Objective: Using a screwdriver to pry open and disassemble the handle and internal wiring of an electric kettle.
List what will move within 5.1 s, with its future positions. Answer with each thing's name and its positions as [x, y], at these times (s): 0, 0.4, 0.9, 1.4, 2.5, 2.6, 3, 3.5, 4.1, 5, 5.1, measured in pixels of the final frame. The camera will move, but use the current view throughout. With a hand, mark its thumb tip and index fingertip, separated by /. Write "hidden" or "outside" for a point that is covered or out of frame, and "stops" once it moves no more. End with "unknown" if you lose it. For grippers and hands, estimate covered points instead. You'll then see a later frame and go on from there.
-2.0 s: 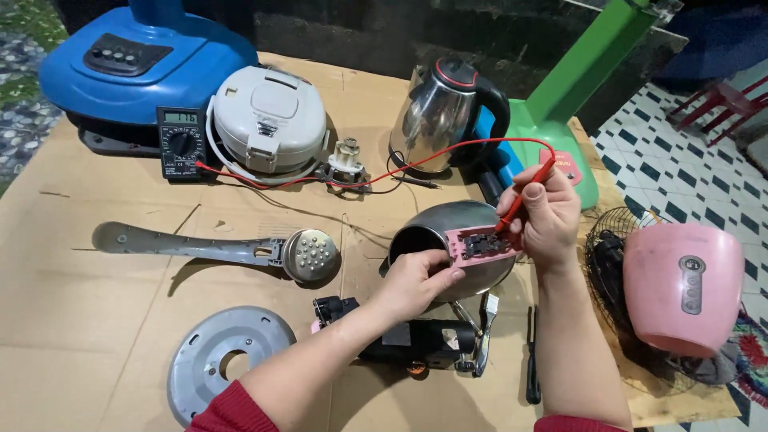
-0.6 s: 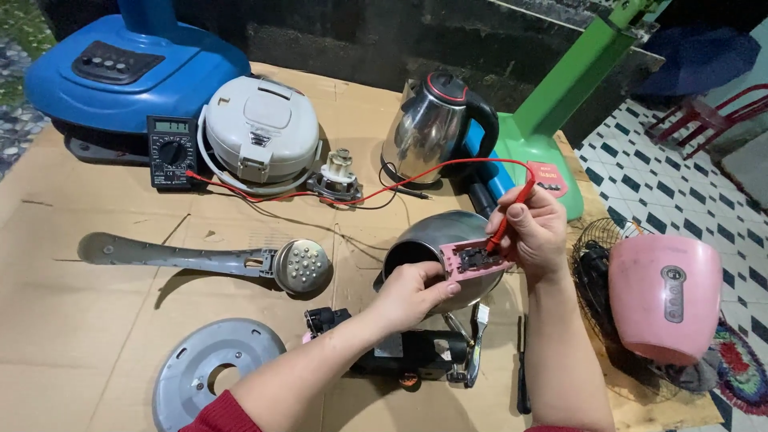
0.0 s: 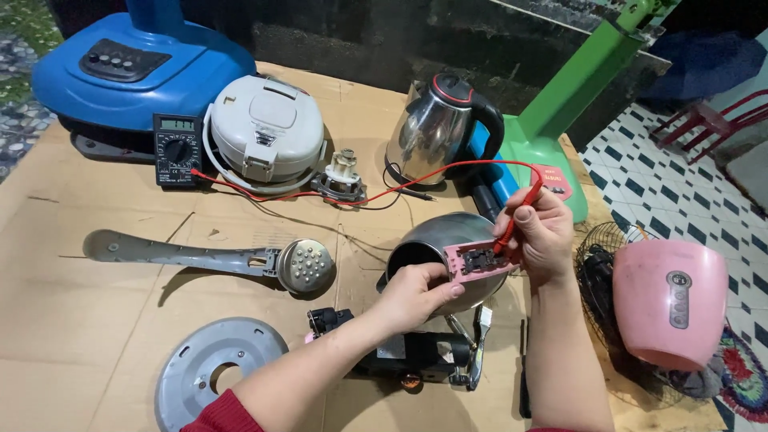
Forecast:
red multimeter probe: [518, 217] [517, 216] [519, 216] [515, 221] [509, 219] [506, 218] [499, 213] [504, 199] [510, 207] [504, 206] [504, 205]
left hand: [460, 287]/[459, 282] [458, 287]/[455, 282] [461, 288]/[460, 281] [452, 287]/[450, 288] [452, 286]/[453, 282] [454, 284]/[453, 279] [436, 271]/[439, 263] [444, 265]/[435, 255] stops
right hand: [519, 204]/[511, 201] [523, 201]/[511, 200] [524, 201]/[510, 200] [516, 205]/[505, 201] [505, 204]/[496, 196] [501, 204]/[492, 198] [501, 194]/[493, 194] [508, 181]/[508, 177] [516, 188]/[513, 180] [508, 191]/[503, 180] [507, 191]/[502, 180]

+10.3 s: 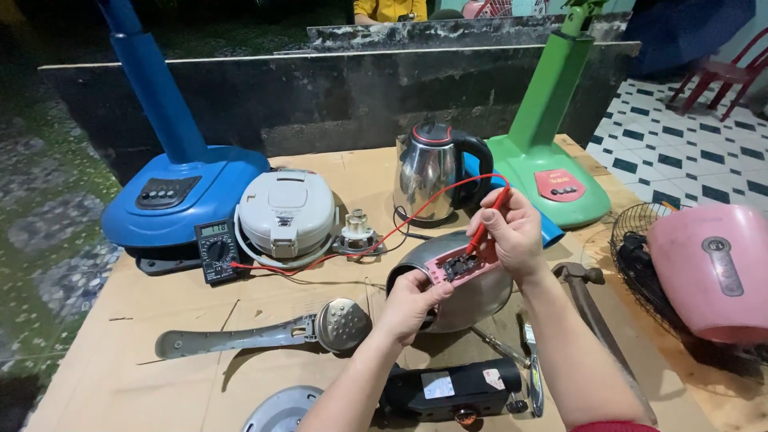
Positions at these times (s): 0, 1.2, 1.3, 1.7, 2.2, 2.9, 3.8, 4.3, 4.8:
red multimeter probe: [488, 221] [480, 228] [480, 228] [458, 232] [436, 236] [439, 231] [443, 240] [446, 240] [439, 241]
left hand: [460, 284]/[452, 275] [459, 287]/[453, 278] [459, 288]/[452, 279] [460, 289]/[454, 280] [462, 288]/[454, 282] [459, 300]/[450, 288] stops
right hand: [482, 207]/[485, 201] [471, 219]/[476, 209] [470, 221]/[476, 208] [450, 227]/[446, 214] [430, 232]/[415, 224] [431, 231]/[420, 218] [431, 246]/[427, 235] [434, 250]/[432, 239] [427, 253]/[424, 238]

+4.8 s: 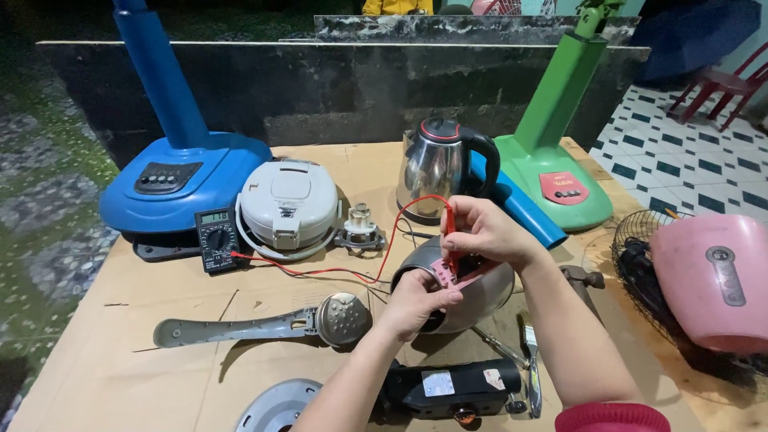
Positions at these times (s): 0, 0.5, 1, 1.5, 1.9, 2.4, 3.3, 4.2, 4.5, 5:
red multimeter probe: [450, 236] [450, 235] [457, 238] [469, 244] [485, 253] [490, 257] [492, 259] [492, 257] [492, 257] [490, 241]
left hand: [463, 295]/[458, 285] [464, 296]/[457, 287] [468, 299]/[463, 287] [475, 305]/[469, 292] [481, 315]/[474, 301] [483, 319]/[478, 302] [487, 321]/[482, 304] [489, 319]/[484, 302] [489, 319]/[482, 305] [481, 313]/[475, 300]
right hand: [437, 248]/[435, 233] [436, 248]/[433, 234] [443, 250]/[444, 236] [451, 257]/[454, 242] [466, 268]/[471, 253] [471, 269]/[474, 254] [476, 272]/[478, 257] [473, 270]/[476, 254] [474, 267]/[477, 252] [477, 240]/[480, 231]

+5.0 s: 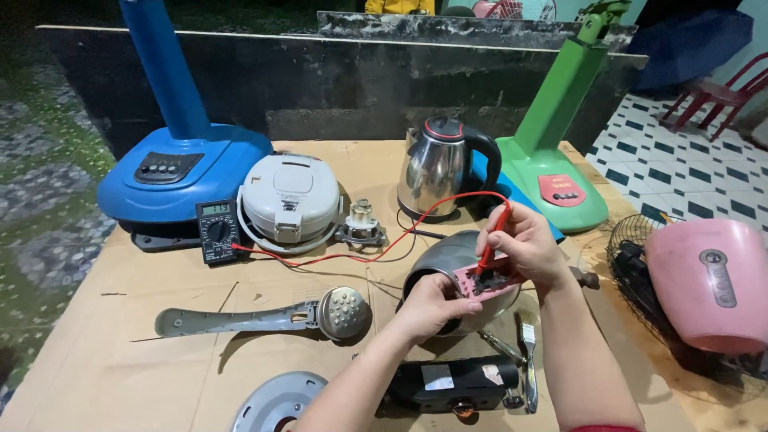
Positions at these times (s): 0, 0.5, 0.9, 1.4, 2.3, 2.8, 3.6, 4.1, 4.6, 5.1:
steel kettle body with opened pink handle: [461, 282] [460, 280] [458, 279] [457, 279] [476, 286] [470, 275] [437, 274] [431, 279] stops
red multimeter probe: [494, 239] [496, 244] [487, 244] [483, 245] hidden hidden hidden hidden [479, 248] [479, 248]
left hand: [484, 310]/[478, 296] [481, 307]/[473, 295] [480, 302]/[473, 291] [480, 301]/[470, 293] [473, 312]/[463, 304] [469, 297]/[457, 288] [415, 288]/[414, 274] [402, 304]/[403, 286] [403, 309]/[407, 289] [411, 314]/[400, 318]
right hand: [482, 238]/[484, 229] [480, 246]/[489, 236] [474, 249]/[482, 237] [469, 252]/[476, 241] [505, 177]/[505, 153] [542, 388]/[535, 377] [533, 389]/[529, 365] [544, 391]/[539, 371] [575, 385]/[585, 364] [594, 374]/[597, 350]

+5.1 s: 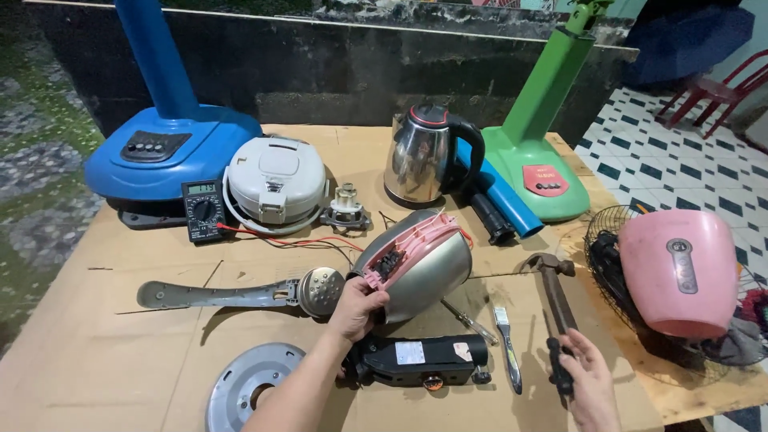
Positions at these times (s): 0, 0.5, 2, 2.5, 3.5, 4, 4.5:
steel kettle body with opened pink handle: [414, 263] [411, 262] [398, 253] stops
black-handled screwdriver: [556, 354] [578, 335] [496, 325] [491, 321] [479, 298] [466, 299] [461, 308]
left hand: [391, 295]/[381, 298] [384, 289]/[385, 279] [383, 285]/[374, 284] [383, 286]/[379, 282] [390, 290]/[382, 292] [390, 290]/[383, 291] [398, 296]/[388, 295]
right hand: [564, 356]/[568, 334] [582, 357]/[586, 325] [485, 332]/[493, 318] [487, 328]/[492, 315] [496, 304]/[498, 288] [470, 304]/[479, 299] [459, 307]/[469, 304]

